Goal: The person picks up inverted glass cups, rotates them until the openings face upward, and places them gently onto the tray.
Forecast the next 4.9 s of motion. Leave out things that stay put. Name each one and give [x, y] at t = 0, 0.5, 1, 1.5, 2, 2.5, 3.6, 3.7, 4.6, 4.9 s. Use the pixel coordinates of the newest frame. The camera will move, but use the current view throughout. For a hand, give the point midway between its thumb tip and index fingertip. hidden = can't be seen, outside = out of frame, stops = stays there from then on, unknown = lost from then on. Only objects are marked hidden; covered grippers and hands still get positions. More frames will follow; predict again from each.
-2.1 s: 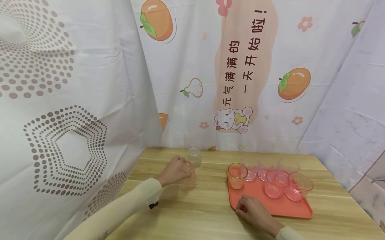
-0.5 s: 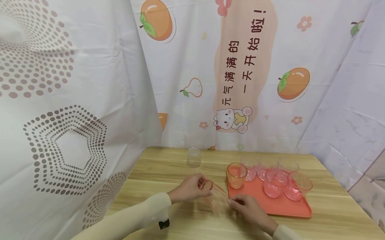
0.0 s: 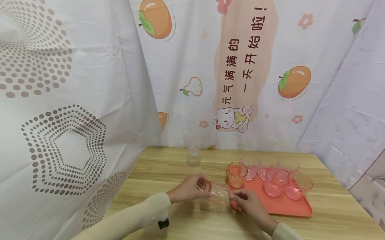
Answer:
pink tinted glass cup: [217, 196] [222, 192] [234, 190] [245, 191] [251, 189] [254, 187] [255, 186] stops
left hand: [209, 191] [210, 195] [213, 201] [220, 205] [228, 205] stops
right hand: [230, 198] [231, 198] [241, 196] [249, 197] [255, 196] [257, 194] [255, 191] [255, 191] [240, 208] [238, 212]

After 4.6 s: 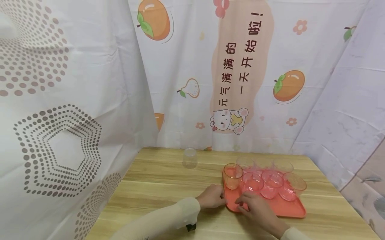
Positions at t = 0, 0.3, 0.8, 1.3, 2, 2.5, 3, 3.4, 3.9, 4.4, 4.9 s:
clear glass cup: [190, 158] [190, 158] [190, 158] [190, 158] [190, 158] [191, 158] [191, 158] [191, 158] [191, 159] [190, 164] [194, 173]
left hand: [223, 205] [224, 206] [221, 204] [208, 178] [189, 152] [190, 154] [191, 155] [191, 156] [190, 157] [190, 161] [193, 168]

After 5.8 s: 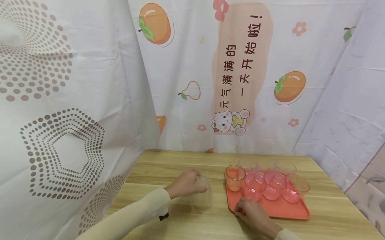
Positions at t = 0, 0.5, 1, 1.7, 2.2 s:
clear glass cup: [202, 193] [206, 197] [212, 198] [219, 199] [231, 196]
left hand: [202, 186] [205, 189] [207, 190] [211, 198] [217, 207]
right hand: [235, 217] [234, 217] [231, 211] [232, 203] [237, 202]

